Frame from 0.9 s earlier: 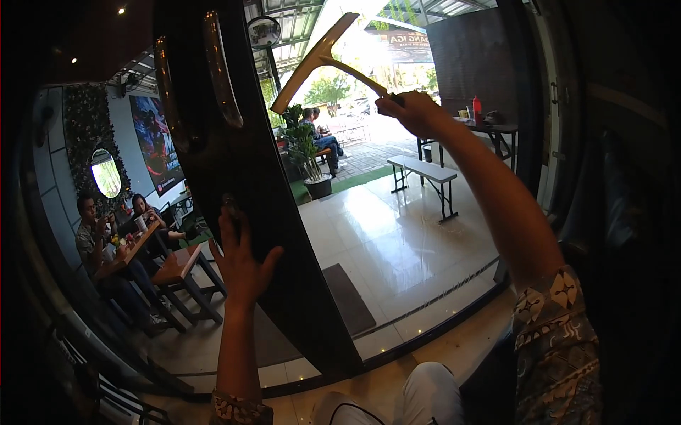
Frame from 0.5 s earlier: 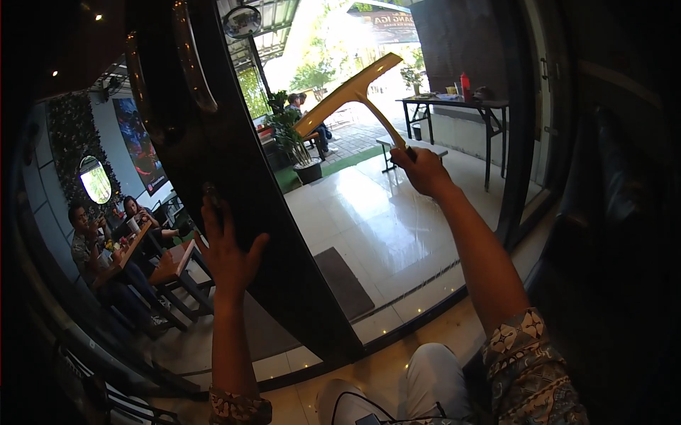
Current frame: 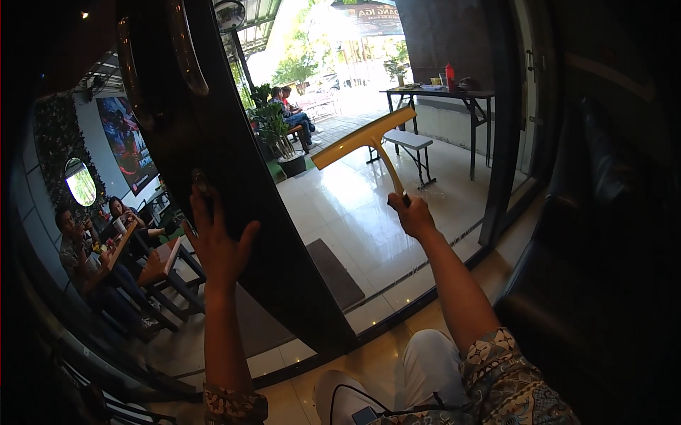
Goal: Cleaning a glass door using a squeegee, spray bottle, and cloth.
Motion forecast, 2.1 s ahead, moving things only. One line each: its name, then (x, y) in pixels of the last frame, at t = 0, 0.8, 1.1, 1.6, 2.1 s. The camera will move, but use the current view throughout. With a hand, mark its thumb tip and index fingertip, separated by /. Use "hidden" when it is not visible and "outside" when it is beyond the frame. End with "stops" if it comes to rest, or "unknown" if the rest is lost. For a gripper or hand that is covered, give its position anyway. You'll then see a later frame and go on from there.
yellow squeegee: (375, 140) (391, 167) (437, 143) (477, 139) (499, 145)
right hand: (388, 196)/(393, 205) (431, 192)/(445, 190) (473, 163)/(483, 159) (511, 159)/(509, 153) (519, 187)/(516, 181)

